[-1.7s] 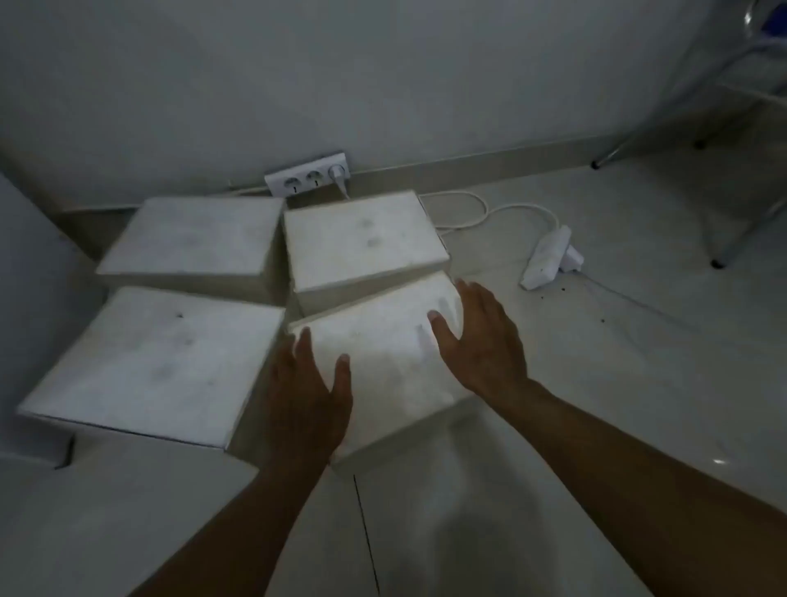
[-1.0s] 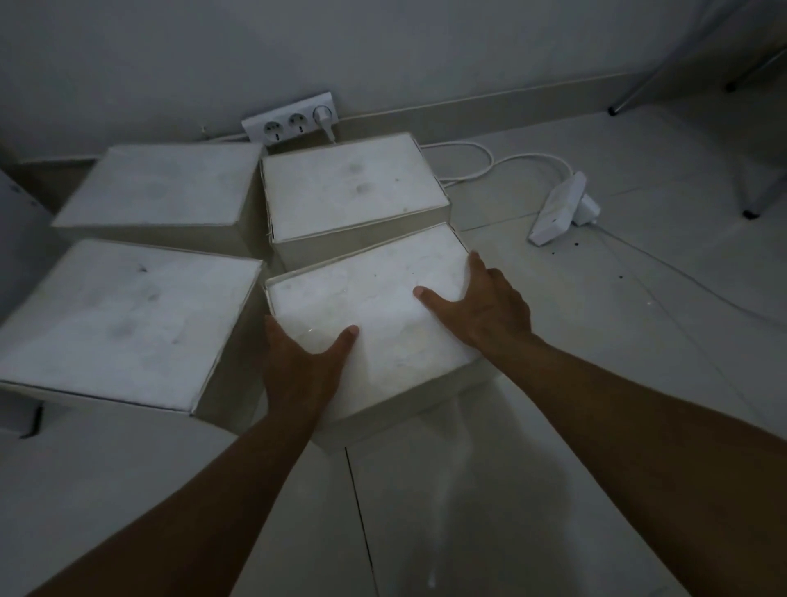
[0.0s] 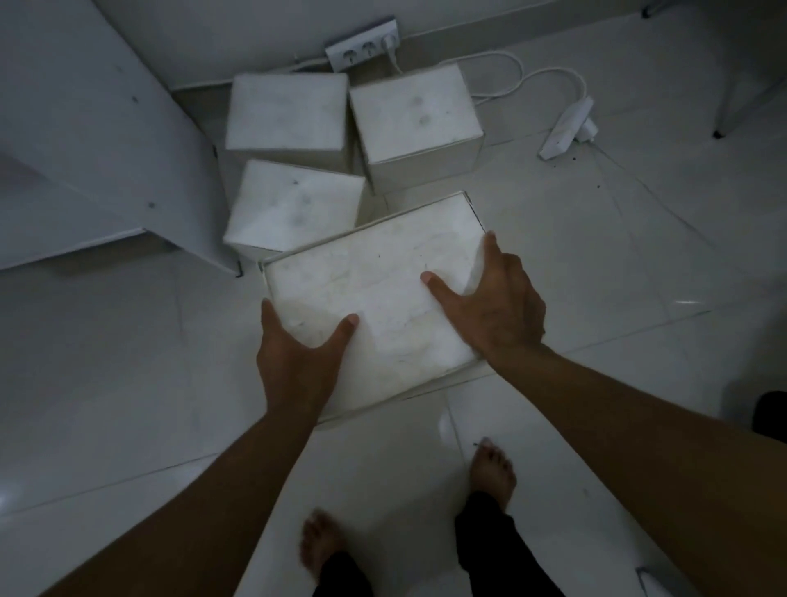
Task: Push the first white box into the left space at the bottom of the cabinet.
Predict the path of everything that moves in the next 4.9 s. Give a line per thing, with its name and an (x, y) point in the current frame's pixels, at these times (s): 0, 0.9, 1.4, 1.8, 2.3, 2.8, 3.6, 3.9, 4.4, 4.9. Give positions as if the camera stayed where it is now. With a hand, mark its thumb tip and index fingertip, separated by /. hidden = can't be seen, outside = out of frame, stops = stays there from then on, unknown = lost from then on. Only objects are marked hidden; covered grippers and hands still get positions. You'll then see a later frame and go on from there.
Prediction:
white box: (384, 305) outside outside (108, 355) (140, 348) (149, 348) (151, 326) (141, 329) (143, 291) (142, 260)
left hand: (354, 314)/(271, 293) outside outside (80, 356)/(40, 338) (124, 347)/(75, 323) (136, 396)/(124, 340) (128, 322)/(95, 307) (156, 375)/(146, 315) (159, 338)/(146, 307) (152, 301)/(138, 271)
right hand: (427, 273)/(493, 231) outside/(106, 330) (2, 382)/(91, 326) (133, 340)/(187, 311) (156, 329)/(182, 298) (145, 312)/(162, 279) (174, 322)/(211, 297) (178, 378)/(182, 332) (181, 333)/(179, 305) (176, 299)/(171, 269)

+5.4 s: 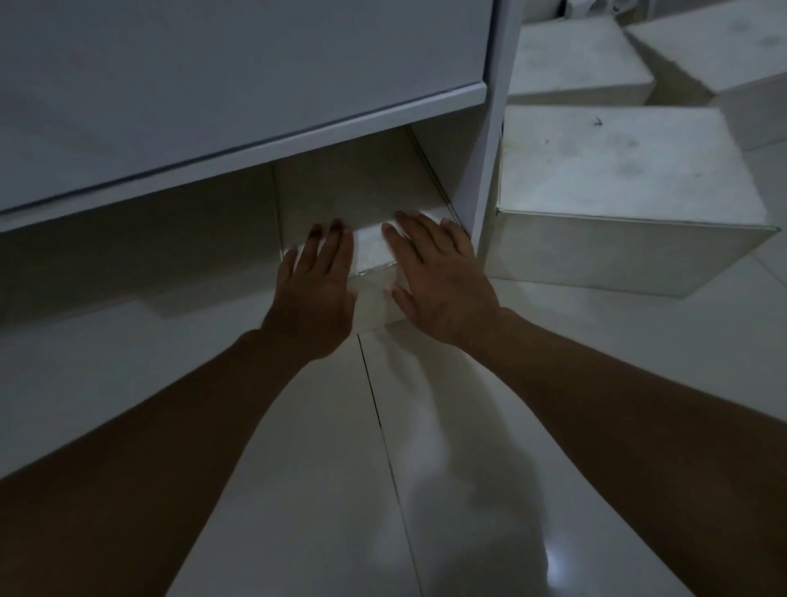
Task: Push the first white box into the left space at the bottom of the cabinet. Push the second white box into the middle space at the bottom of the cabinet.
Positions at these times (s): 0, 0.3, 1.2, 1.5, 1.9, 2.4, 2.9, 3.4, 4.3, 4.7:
white box: (363, 212) (365, 209) (357, 236) stops
white box with dark speck: (621, 191) (621, 191) (621, 191) (621, 191) (615, 178) (630, 203) (740, 245) (752, 429) outside (120, 575)
left hand: (353, 284)/(344, 223) (352, 286)/(344, 224) (739, 145)/(701, 111) (627, 147)/(592, 131) (583, 149)/(499, 143) (609, 173)/(510, 180) (711, 202)/(550, 190) (717, 411)/(481, 325) outside outside
right hand: (390, 286)/(393, 223) (406, 294)/(402, 229) outside (739, 145)/(759, 121) (680, 145)/(733, 123) (696, 178)/(747, 161) outside outside outside/(148, 522) (135, 591)/(245, 489)

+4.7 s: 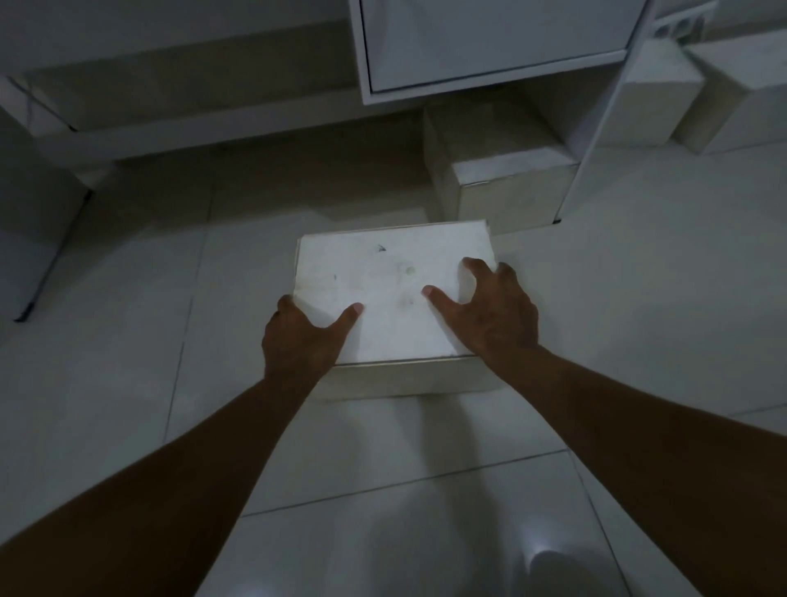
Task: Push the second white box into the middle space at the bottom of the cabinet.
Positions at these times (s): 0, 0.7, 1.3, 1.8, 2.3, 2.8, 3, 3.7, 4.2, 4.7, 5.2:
white box with dark speck: (393, 302) (396, 311) (420, 299) (430, 300) (411, 260) (400, 215) (394, 201) (393, 183) (393, 177) (378, 170) (378, 170)
left hand: (359, 301)/(293, 298) (403, 378)/(387, 311) (362, 305)/(330, 279) (460, 383)/(440, 305) (418, 328)/(421, 268) (397, 267)/(403, 216) (391, 251)/(397, 200) (397, 210)/(390, 167) (396, 207)/(389, 165) (509, 134)/(506, 115) outside
right hand: (428, 285)/(467, 261) (400, 273)/(416, 235) (451, 295)/(497, 260) (476, 387)/(477, 321) (463, 321)/(451, 274) (441, 255)/(430, 216) (442, 233)/(443, 195) (432, 199)/(470, 160) (432, 197)/(470, 159) (570, 120)/(579, 95) outside

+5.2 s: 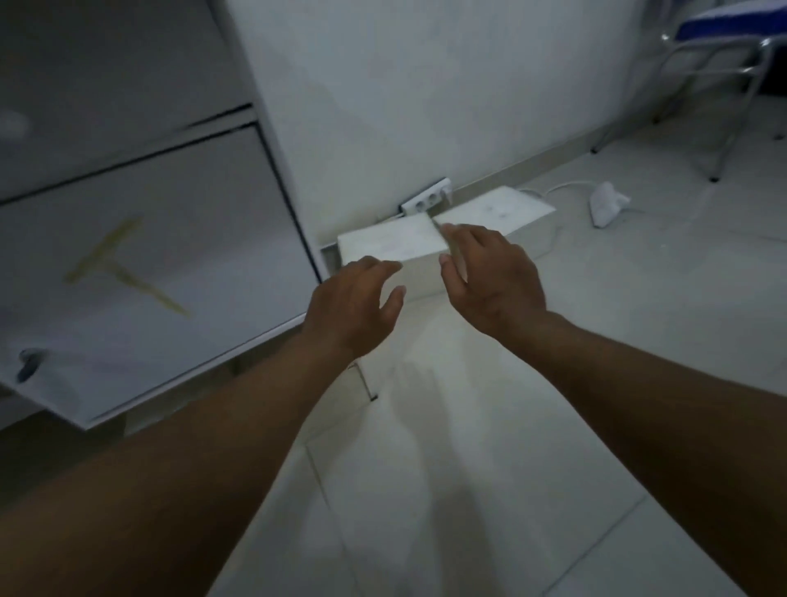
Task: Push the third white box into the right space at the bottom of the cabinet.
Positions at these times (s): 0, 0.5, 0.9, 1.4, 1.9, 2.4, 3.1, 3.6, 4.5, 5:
white box with two smudges: (502, 215) (502, 215) (502, 215) (502, 215) (502, 215) (490, 226) (523, 206) (516, 241) (399, 390) (161, 511)
left hand: (402, 285)/(398, 259) (521, 210)/(510, 191) (514, 184)/(501, 174) (508, 180)/(492, 177) (476, 215)/(448, 220) (479, 216)/(448, 231) (508, 200)/(462, 208) (494, 232)/(436, 238) (360, 406)/(275, 414) (44, 560)/outside
right hand: (447, 255)/(450, 225) (591, 198)/(596, 174) (568, 176)/(573, 158) (545, 169)/(546, 156) (511, 191)/(516, 182) (510, 199)/(523, 190) (560, 180)/(588, 161) (561, 209)/(598, 187) (451, 350)/(482, 312) (198, 467)/(265, 408)

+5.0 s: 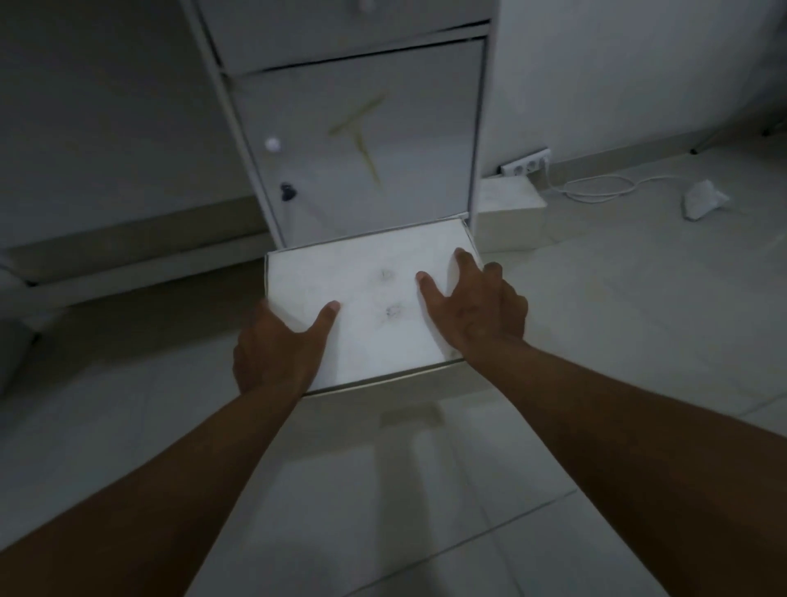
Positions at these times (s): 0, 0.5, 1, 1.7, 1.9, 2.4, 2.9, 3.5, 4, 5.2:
white box with two smudges: (375, 308) (225, 390) (236, 434) (231, 441) (235, 438) (254, 411) (230, 422) (223, 377) (226, 350) (228, 324)
left hand: (334, 298)/(272, 301) (171, 381)/(115, 391) (186, 431)/(128, 439) (237, 502)/(223, 425) (227, 500)/(224, 426) (175, 462)/(147, 443) (246, 503)/(226, 416) (215, 443)/(207, 385) (244, 387)/(213, 355) (245, 355)/(216, 326)
right hand: (424, 271)/(461, 251) (260, 353)/(305, 325) (271, 410)/(306, 375) (220, 398)/(226, 365) (224, 405)/(230, 370) (256, 396)/(287, 367) (261, 489)/(254, 433) (267, 416)/(266, 382) (258, 383)/(295, 315) (263, 355)/(293, 323)

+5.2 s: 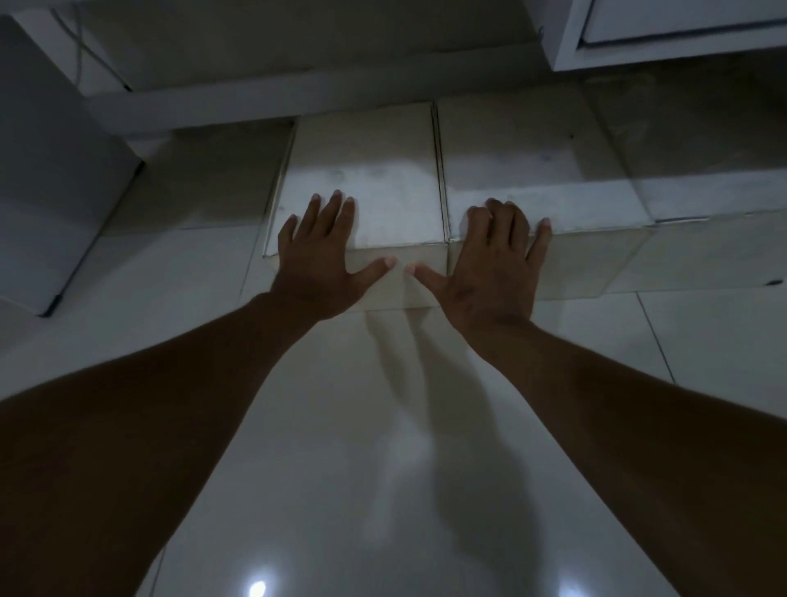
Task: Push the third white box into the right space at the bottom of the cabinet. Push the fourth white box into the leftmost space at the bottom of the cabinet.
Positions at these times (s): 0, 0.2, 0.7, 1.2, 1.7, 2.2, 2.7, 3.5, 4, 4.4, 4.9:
white box with two smudges: (360, 197) (361, 193) (353, 179) (353, 179) (353, 179) hidden hidden hidden hidden hidden hidden
left hand: (390, 258)/(348, 195) (391, 253)/(350, 191) (474, 227)/(451, 170) unknown
right hand: (417, 264)/(477, 219) (418, 259)/(476, 216) (541, 225)/(555, 184) unknown

